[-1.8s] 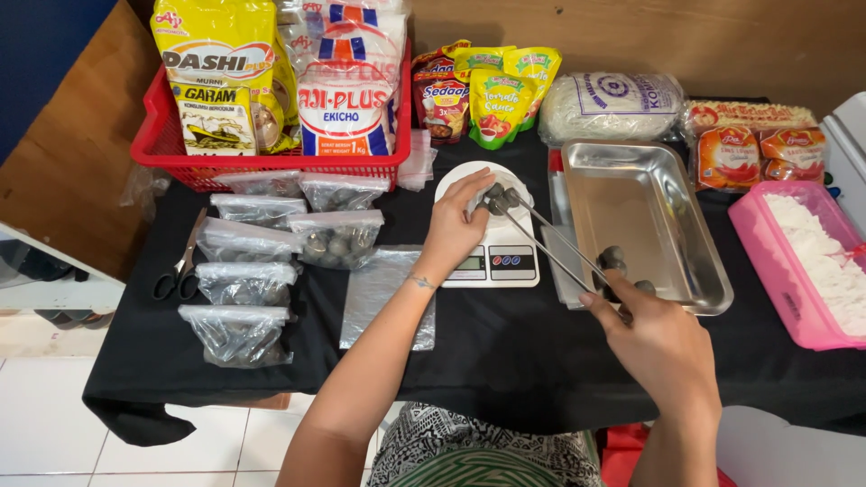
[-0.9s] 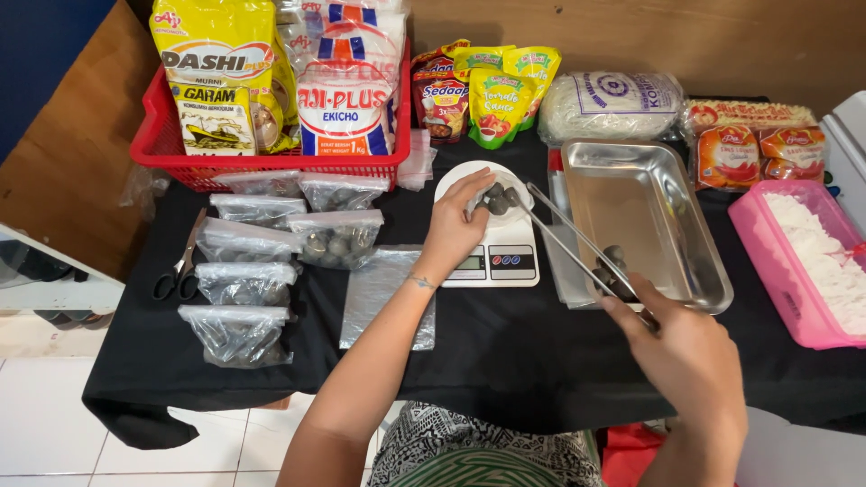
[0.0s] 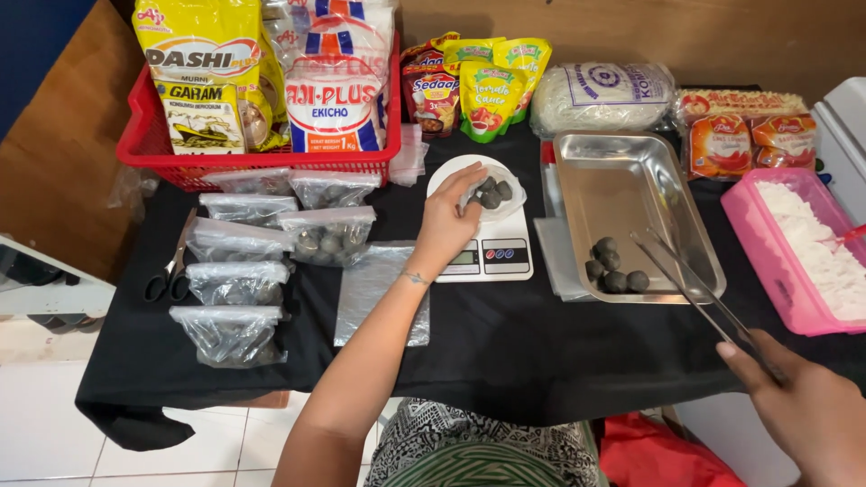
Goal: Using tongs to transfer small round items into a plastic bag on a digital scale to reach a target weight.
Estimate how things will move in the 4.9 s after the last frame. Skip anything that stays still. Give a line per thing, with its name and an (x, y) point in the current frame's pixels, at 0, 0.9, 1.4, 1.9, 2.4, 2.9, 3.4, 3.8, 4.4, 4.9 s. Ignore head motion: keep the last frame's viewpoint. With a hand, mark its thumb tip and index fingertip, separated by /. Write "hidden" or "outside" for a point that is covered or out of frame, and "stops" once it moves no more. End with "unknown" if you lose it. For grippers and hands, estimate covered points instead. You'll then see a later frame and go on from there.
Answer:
metal tongs: (706, 300) (694, 319) (689, 315) (706, 299) (689, 276) (617, 249) (557, 236) (547, 232) (560, 233) (638, 250)
small dark ball: (610, 260) (610, 260) (610, 258) (627, 231) (608, 204) (538, 186) (493, 190) (490, 190) (492, 200) (492, 200)
right hand: (725, 345)/(748, 333) (723, 359)/(749, 347) (719, 355)/(744, 343) (738, 345)/(765, 330) (725, 329)/(750, 314) (657, 307)/(677, 277) (588, 275)/(602, 255) (578, 266)/(587, 251) (588, 275)/(605, 245) (659, 302)/(687, 281)

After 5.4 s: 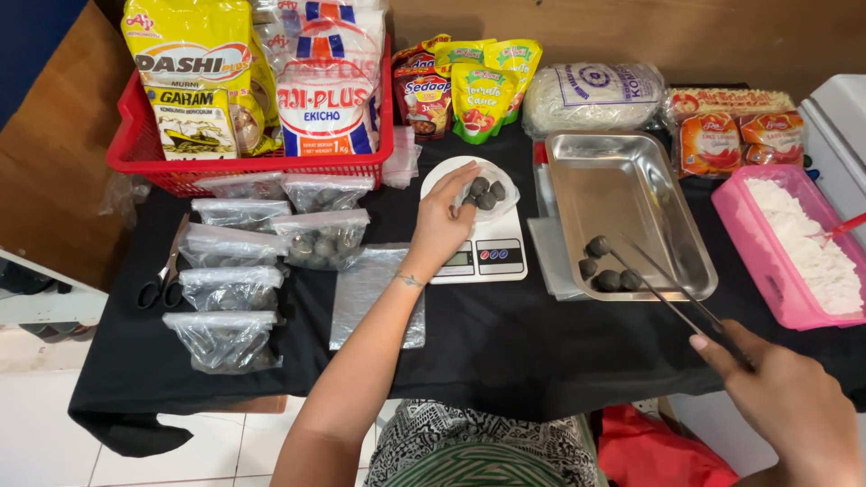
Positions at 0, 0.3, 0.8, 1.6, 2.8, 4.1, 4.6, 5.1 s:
metal tongs: (677, 300) (673, 303) (664, 298) (679, 261) (549, 240) (539, 233) (540, 234) (545, 239)
small dark ball: (597, 246) (597, 246) (598, 246) (617, 186) (490, 192) (494, 181) stops
right hand: (695, 334)/(727, 327) (694, 337)/(731, 332) (686, 331)/(717, 325) (703, 310)/(735, 299) (581, 284)/(595, 267) (560, 279)/(580, 257) (559, 276)/(583, 254) (571, 287)/(592, 263)

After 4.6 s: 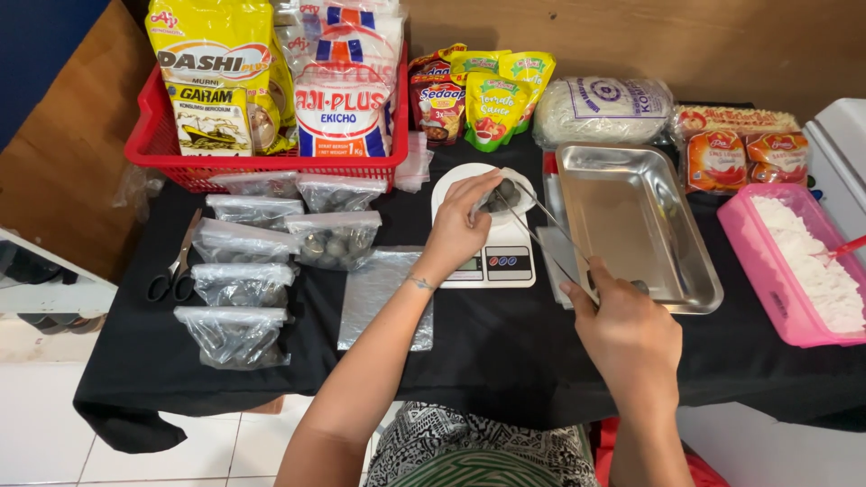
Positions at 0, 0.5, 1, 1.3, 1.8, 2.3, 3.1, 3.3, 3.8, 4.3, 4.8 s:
metal tongs: (552, 242) (557, 247) (613, 260) (674, 288) (685, 309) (682, 314) (681, 314) (681, 312) (695, 281) (682, 256) (633, 243)
small dark ball: (596, 278) (596, 278) (596, 278) (596, 278) (596, 278) (598, 278) (598, 276) (597, 278) (608, 229) (588, 199) (540, 195)
right hand: (571, 285)/(593, 263) (583, 296)/(603, 273) (640, 322)/(666, 295) (698, 338)/(726, 317) (732, 357)/(756, 327) (728, 348)/(750, 322) (720, 347)/(743, 321) (716, 344)/(738, 320) (737, 331)/(761, 296) (726, 305)/(747, 278) (685, 293)/(695, 259)

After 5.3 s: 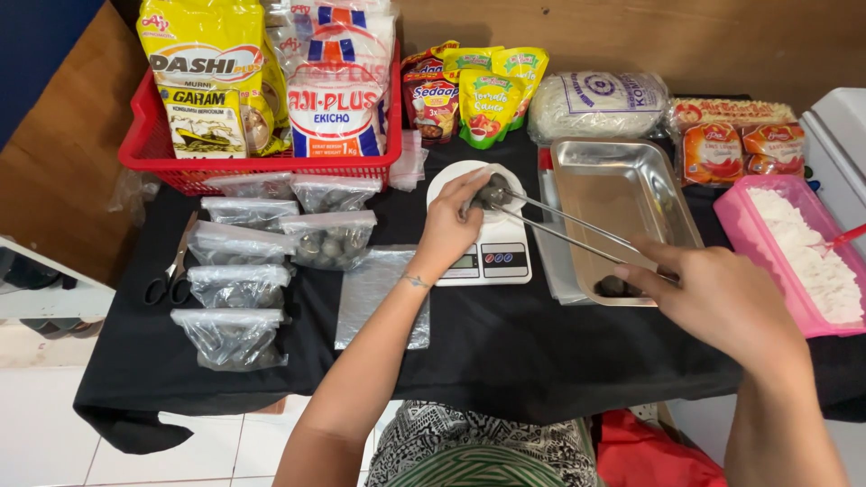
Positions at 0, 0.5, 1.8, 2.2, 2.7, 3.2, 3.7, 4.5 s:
metal tongs: (579, 233) (569, 235) (555, 235) (556, 234) (562, 237) (572, 238) (559, 239) (717, 277)
right hand: (622, 271)/(635, 242) (609, 270)/(617, 243) (589, 268)/(597, 241) (592, 269)/(602, 238) (604, 276)/(612, 243) (612, 274)/(622, 245) (598, 274)/(605, 246) (754, 335)/(780, 314)

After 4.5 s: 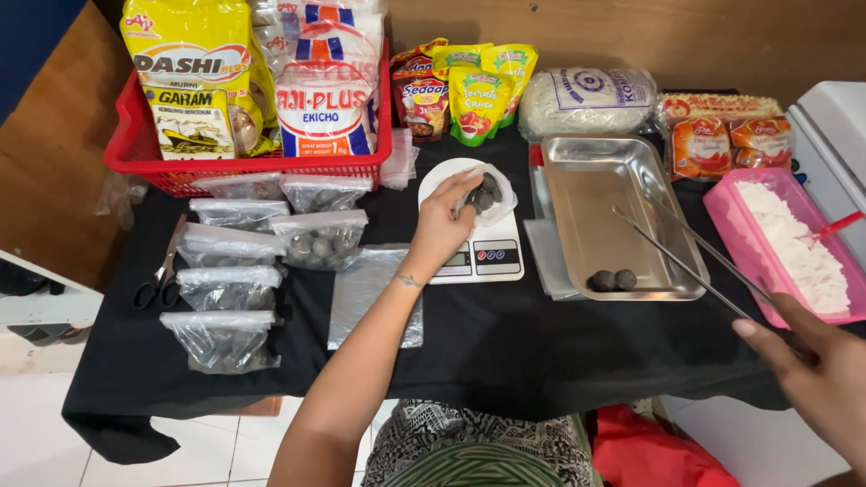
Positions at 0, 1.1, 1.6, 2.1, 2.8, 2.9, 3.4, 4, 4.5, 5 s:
metal tongs: (706, 271) (724, 296) (720, 296) (724, 297) (725, 299) (725, 301) (737, 289) (727, 275) (715, 283) (708, 273)
small dark ball: (625, 279) (625, 279) (625, 279) (625, 279) (625, 279) (625, 279) (625, 279) (625, 279) (630, 276) (619, 261)
right hand: (744, 326)/(768, 305) (758, 340)/(787, 324) (754, 340)/(786, 325) (759, 340)/(779, 329) (758, 339)/(785, 334) (760, 342)/(770, 346) (774, 317)/(792, 305) (759, 290)/(793, 267) (748, 297)/(777, 282) (747, 291)/(773, 268)

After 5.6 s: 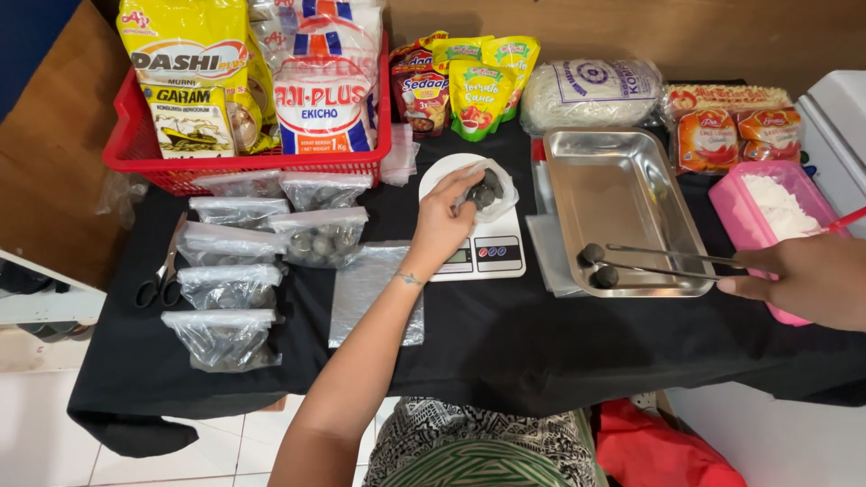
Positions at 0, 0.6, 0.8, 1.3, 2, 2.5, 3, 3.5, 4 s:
metal tongs: (679, 264) (686, 243) (694, 228) (612, 208) (552, 209) (548, 211) (554, 213) (548, 208) (550, 214)
small dark ball: (593, 253) (594, 227) (596, 209) (505, 186) (480, 190) stops
right hand: (725, 280)/(732, 270) (734, 268)/(746, 238) (741, 254)/(756, 219) (661, 239)/(668, 203) (584, 232)/(594, 205) (586, 238)/(592, 209) (597, 240)/(605, 213) (580, 232)/(593, 201) (582, 238)/(589, 209)

